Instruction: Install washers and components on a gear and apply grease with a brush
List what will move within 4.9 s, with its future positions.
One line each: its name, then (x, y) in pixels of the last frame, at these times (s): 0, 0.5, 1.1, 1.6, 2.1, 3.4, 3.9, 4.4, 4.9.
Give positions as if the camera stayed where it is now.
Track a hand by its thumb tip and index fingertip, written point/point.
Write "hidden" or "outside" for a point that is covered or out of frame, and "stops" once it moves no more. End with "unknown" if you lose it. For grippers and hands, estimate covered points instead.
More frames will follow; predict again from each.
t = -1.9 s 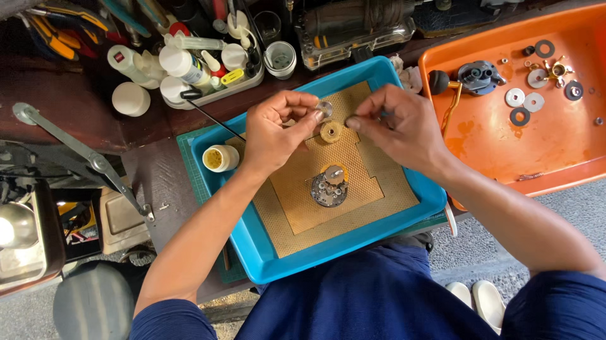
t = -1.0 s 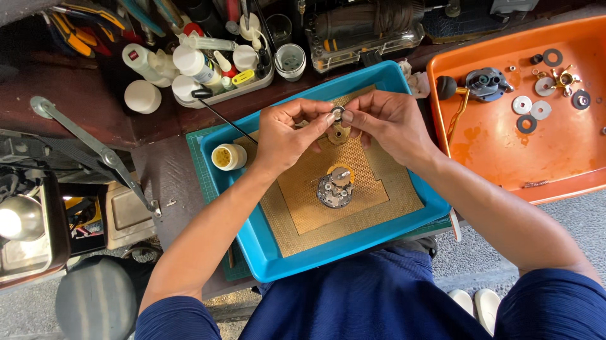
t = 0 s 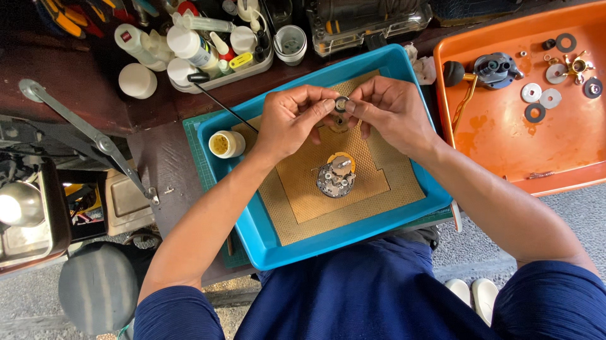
small metal washer: (341, 104) (342, 105) (342, 104) (339, 105) (342, 104) (348, 127) (349, 163) (344, 166) (339, 169)
left hand: (332, 104)/(337, 95) (332, 102)/(338, 93) (334, 101)/(338, 90) (331, 102)/(337, 92) (331, 101)/(337, 92) (320, 107)/(332, 97) (361, 207)/(333, 150) (351, 207)/(336, 154) (350, 206)/(336, 153)
right hand: (347, 106)/(350, 104) (349, 100)/(351, 107) (350, 99)/(351, 108) (349, 100)/(349, 107) (350, 100)/(351, 106) (353, 120)/(358, 120) (359, 159)/(359, 157) (357, 163)/(354, 158) (348, 173)/(343, 157)

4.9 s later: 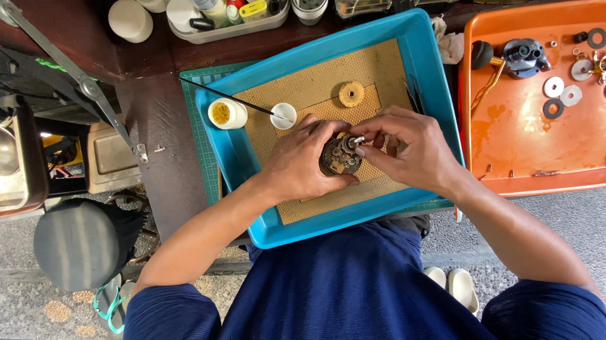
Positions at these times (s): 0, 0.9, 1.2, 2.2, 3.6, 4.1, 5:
round fishing reel body: (341, 156) (339, 158) (332, 165) (299, 172) (322, 155) (322, 154) (327, 153)
thin black-handled brush: (236, 99) (236, 99) (236, 99) (217, 108) (412, 129) (413, 126) (400, 103)
left hand: (356, 184)/(348, 126) (354, 183)/(345, 128) (343, 188)/(329, 136) (315, 196)/(284, 152) (335, 181)/(326, 129) (334, 181)/(323, 128) (341, 179)/(330, 127)
right hand: (359, 149)/(356, 130) (355, 147)/(348, 138) (338, 112)/(334, 112) (211, 103)/(219, 106) (365, 131)/(367, 135) (367, 129)/(372, 135) (390, 106)/(375, 102)

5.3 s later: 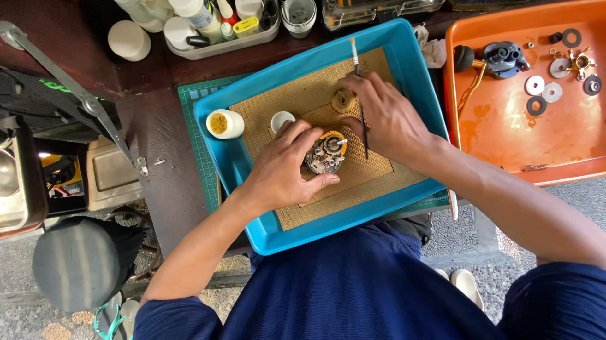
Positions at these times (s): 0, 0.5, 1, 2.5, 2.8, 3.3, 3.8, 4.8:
brass gear: (343, 100) (355, 130) (340, 139) (337, 151) (335, 143) (333, 142) stops
thin black-handled brush: (360, 97) (370, 123) (352, 131) (318, 154) (351, 99) (359, 139) (353, 140) (354, 148)
left hand: (337, 178)/(324, 135) (337, 176)/(325, 131) (331, 177)/(320, 132) (325, 179)/(315, 150) (334, 183)/(324, 134) stops
right hand: (344, 116)/(343, 82) (357, 140)/(347, 112) (341, 152)/(334, 121) (344, 160)/(309, 136) (340, 153)/(343, 122) (336, 156)/(339, 128) (333, 158)/(338, 130) (331, 158)/(337, 138)

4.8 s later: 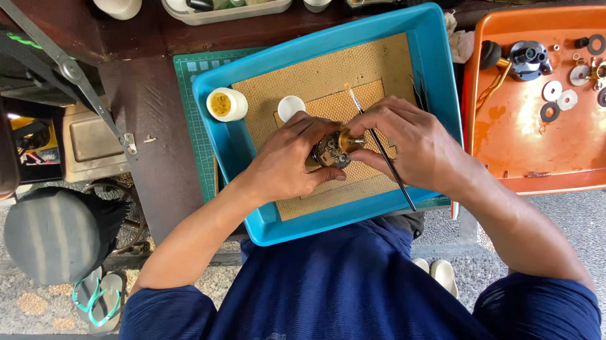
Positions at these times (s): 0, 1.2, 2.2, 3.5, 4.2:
brass gear: (349, 141) (347, 142) (347, 143) (337, 132) (342, 136)
thin black-handled brush: (381, 147) (376, 153) (377, 150) (252, 47) (252, 47)
left hand: (347, 181)/(341, 130) (346, 179)/(336, 134) (347, 182)/(341, 132) (339, 170)/(318, 130) (342, 173)/(326, 129)
right hand: (348, 153)/(358, 133) (351, 151)/(351, 140) (347, 156)/(356, 137) (332, 95)/(320, 81) (352, 86)/(339, 83)

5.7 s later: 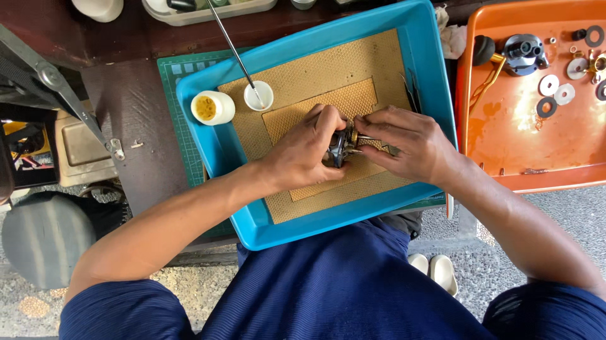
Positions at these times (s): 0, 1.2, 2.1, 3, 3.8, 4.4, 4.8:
round fishing reel body: (338, 146) (330, 146) (331, 140) stops
brass gear: (352, 136) (349, 136) (354, 135) (356, 128) (339, 130) stops
left hand: (346, 167)/(340, 130) (343, 167)/(336, 126) (346, 171)/(340, 124) (351, 164)/(346, 116) (350, 147)/(344, 115) stops
right hand: (359, 144)/(358, 129) (355, 149)/(354, 129) (354, 156)/(355, 123) (351, 144)/(360, 119) (351, 128)/(375, 131) (358, 128)/(369, 131) (357, 125)/(384, 139)

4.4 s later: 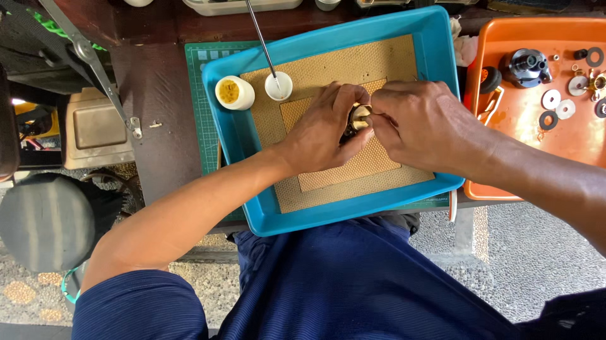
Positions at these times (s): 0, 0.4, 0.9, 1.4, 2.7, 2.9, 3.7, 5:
round fishing reel body: (350, 125) (352, 125) (354, 126) (351, 128) (334, 108) (336, 114) (338, 122) (335, 107)
brass gear: (360, 117) (361, 118) (363, 119) (361, 121) (354, 108) (353, 116) (352, 125) (357, 105)
left hand: (370, 131)/(365, 106) (367, 135)/(366, 105) (366, 133)/(369, 107) (367, 135)/(367, 108) (351, 138)/(350, 74) (350, 141)/(353, 84) (347, 142)/(356, 92) (353, 131)/(364, 54)
right hand: (379, 117)/(389, 121) (378, 115)/(403, 130) (379, 115)/(406, 129) (377, 121)/(406, 132) (367, 120)/(353, 101) (362, 134)/(357, 111) (355, 142)/(357, 125) (376, 132)/(383, 108)

